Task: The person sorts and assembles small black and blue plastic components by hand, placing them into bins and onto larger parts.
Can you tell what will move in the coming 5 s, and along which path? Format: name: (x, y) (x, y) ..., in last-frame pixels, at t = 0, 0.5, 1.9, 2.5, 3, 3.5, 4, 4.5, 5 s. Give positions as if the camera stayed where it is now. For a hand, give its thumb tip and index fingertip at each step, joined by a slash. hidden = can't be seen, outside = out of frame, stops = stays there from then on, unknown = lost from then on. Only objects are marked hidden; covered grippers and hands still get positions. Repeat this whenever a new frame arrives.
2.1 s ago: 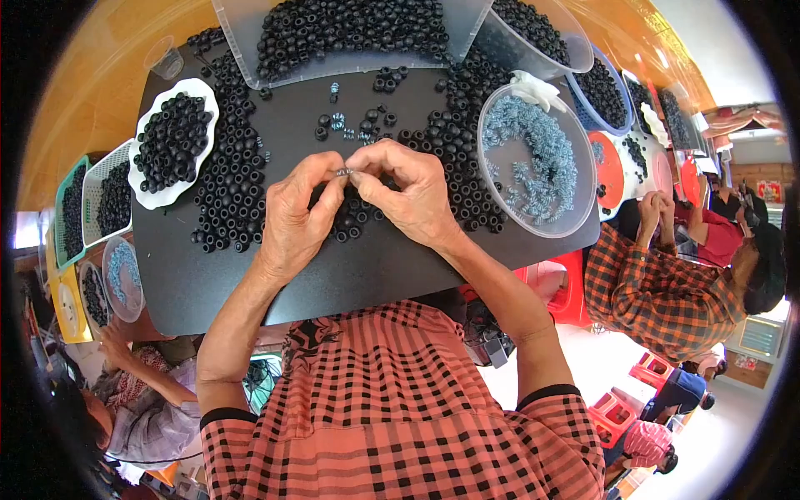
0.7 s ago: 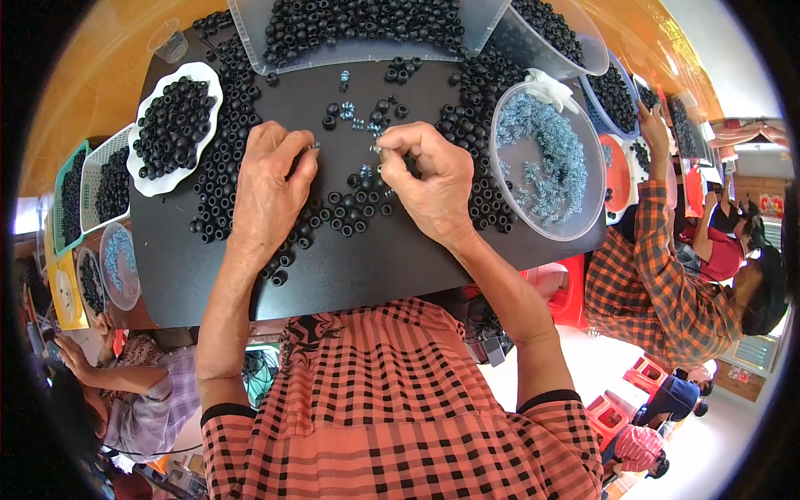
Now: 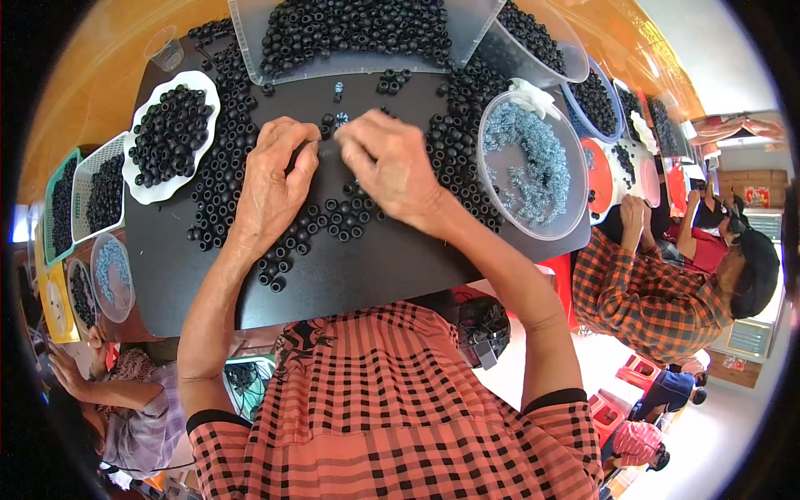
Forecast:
black plastic bead: hidden hidden (320, 124) (317, 141) (313, 142) (310, 140) stops
right hand: (349, 144)/(345, 134) (375, 92)/(362, 85) (330, 142)/(321, 116) (334, 145)/(326, 129) (337, 149)/(336, 138) (387, 112)/(380, 104) (382, 124)/(377, 116) (371, 119)/(365, 112) (363, 125)/(360, 114)

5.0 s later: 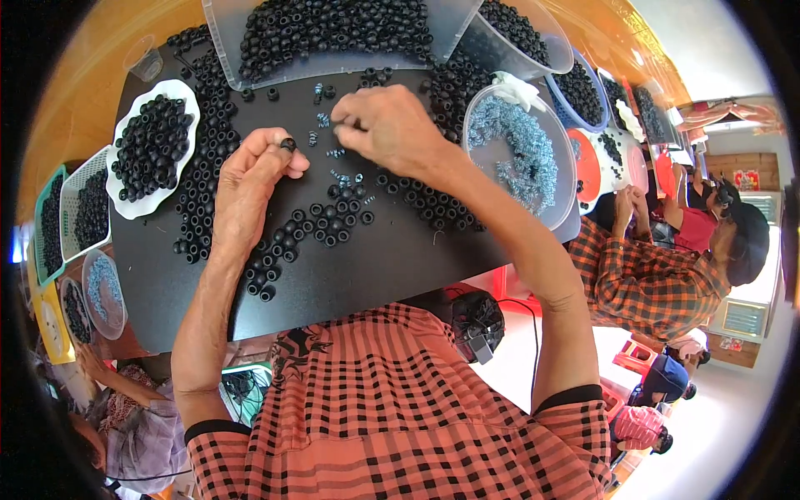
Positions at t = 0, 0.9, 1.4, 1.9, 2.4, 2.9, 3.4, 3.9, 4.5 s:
black plastic bead: (288, 144) (269, 133) (297, 152) (300, 153) (292, 150) (289, 148) (299, 154) (304, 155) (304, 159)
small blue plastic insert: hidden (336, 136) (328, 134) (310, 154) hidden hidden hidden hidden hidden
left hand: (280, 146)/(293, 141) (263, 136)/(274, 129) (293, 158)/(303, 151) (296, 157)/(307, 151) (283, 153)/(294, 148) (281, 151)/(292, 143) (294, 156)/(305, 151) (298, 157)/(310, 153) (300, 163)/(312, 155)
right hand: (343, 127)/(340, 115) (352, 129)/(341, 120) (339, 142)/(335, 130) (318, 154)/(302, 144) (325, 164)/(323, 155) (365, 110)/(366, 99) (311, 154)/(300, 146) (321, 150)/(312, 143) (319, 154)/(312, 149)

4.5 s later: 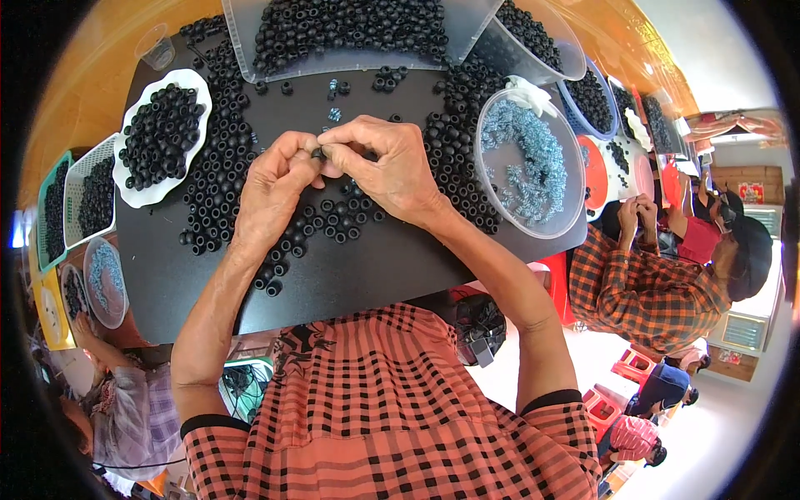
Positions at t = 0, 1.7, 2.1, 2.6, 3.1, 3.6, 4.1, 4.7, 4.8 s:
right hand: (334, 150)/(326, 144) (328, 173)/(321, 143) (333, 174)/(320, 149) (331, 174)/(324, 146) (330, 177)/(323, 146) (336, 169)/(325, 144) (337, 169)/(328, 139) (329, 178)/(320, 146) (328, 179)/(318, 148)

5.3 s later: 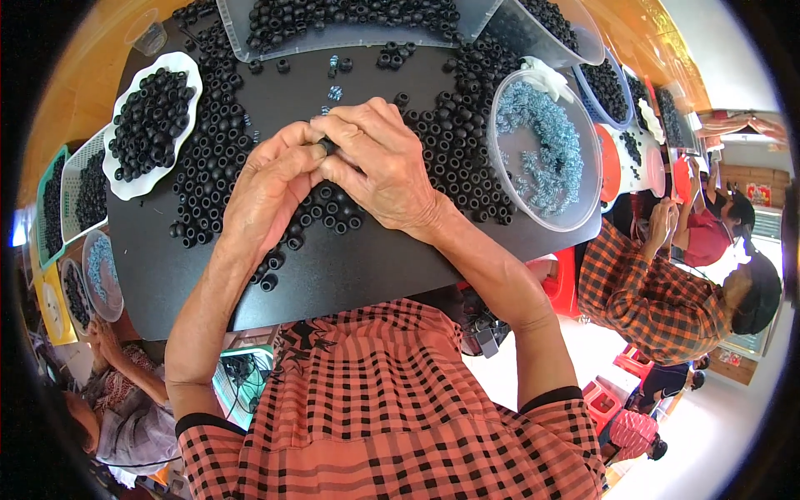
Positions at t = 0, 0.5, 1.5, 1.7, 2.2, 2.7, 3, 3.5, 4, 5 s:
black plastic bead: (326, 146) (327, 146) (331, 136) (332, 134) (333, 134) (335, 129) hidden hidden hidden hidden
left hand: (313, 147)/(327, 142) (308, 139)/(337, 146) (313, 138)/(329, 138) (309, 136)/(328, 134) (316, 144)/(331, 129) (276, 123)/(302, 116) (273, 120)/(297, 116) (271, 121)/(296, 122) (288, 125)/(307, 123) (309, 141)/(317, 126)
right hand: (327, 159)/(322, 125) (326, 157)/(324, 127) (331, 152)/(328, 120) (330, 152)/(329, 122) (333, 152)/(325, 121) (334, 143)/(338, 117) (372, 129)/(381, 107) (462, 25)/(460, 15) (386, 66)/(384, 52) (331, 143)/(333, 129)

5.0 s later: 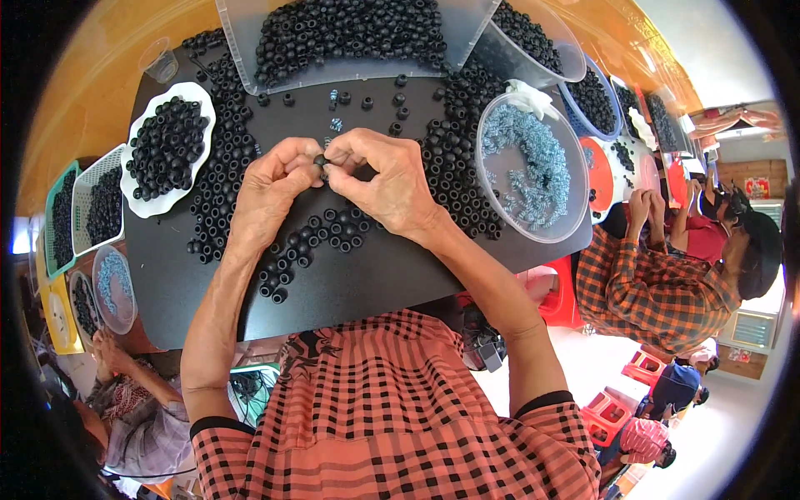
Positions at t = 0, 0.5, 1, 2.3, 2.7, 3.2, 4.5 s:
black plastic bead: (320, 161) (322, 168) (324, 167) (323, 160) (326, 161) (327, 162) (301, 146)
left hand: (314, 168)/(320, 154) (313, 178)/(320, 167) (316, 176)/(321, 163) (317, 172)/(329, 156) (321, 174)/(325, 146) (320, 172)/(325, 150) (293, 146)/(312, 149)
right hand: (334, 170)/(335, 157) (337, 179)/(342, 165) (340, 175)/(341, 161) (334, 174)/(342, 162) (339, 168)/(341, 157) (344, 173)/(350, 168) (359, 155)/(356, 148)

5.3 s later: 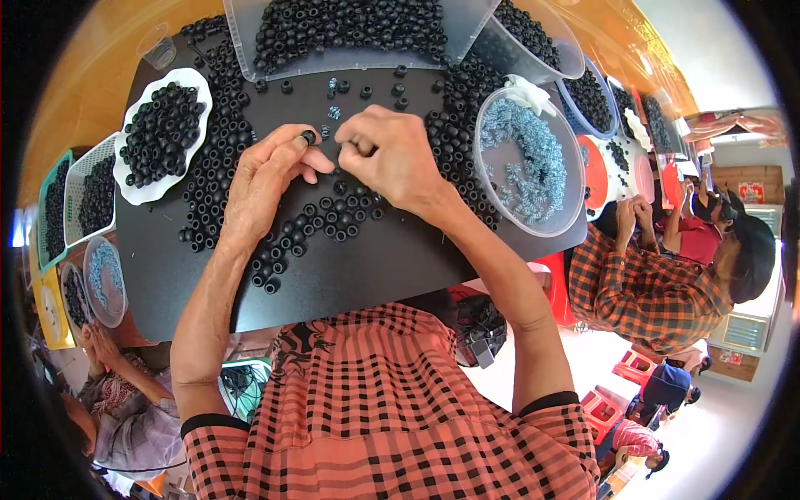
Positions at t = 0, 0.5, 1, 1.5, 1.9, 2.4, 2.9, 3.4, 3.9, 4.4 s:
black plastic bead: (308, 137) (322, 150) (315, 148) (285, 122) (290, 124) (310, 137) (313, 139) (315, 146) stops
small blue plastic insert: hidden hidden hidden (333, 155) (328, 148) (321, 138) (319, 137) hidden hidden hidden
left hand: (298, 139)/(319, 140) (307, 148)/(338, 152) (303, 145)/(330, 146) (269, 123)/(292, 122) (276, 125)/(298, 126) (300, 140)/(325, 137) (304, 142)/(328, 142) (309, 147)/(330, 149) (300, 144)/(328, 141) (309, 147)/(327, 144)
right hand: (348, 149)/(344, 141) (331, 145)/(326, 138) (330, 144)/(323, 135) (346, 161)/(339, 150) (338, 169)/(333, 160) (336, 137)/(320, 129) (330, 137)/(325, 131) (330, 150)/(323, 137) (329, 153)/(316, 127) (330, 152)/(323, 139)

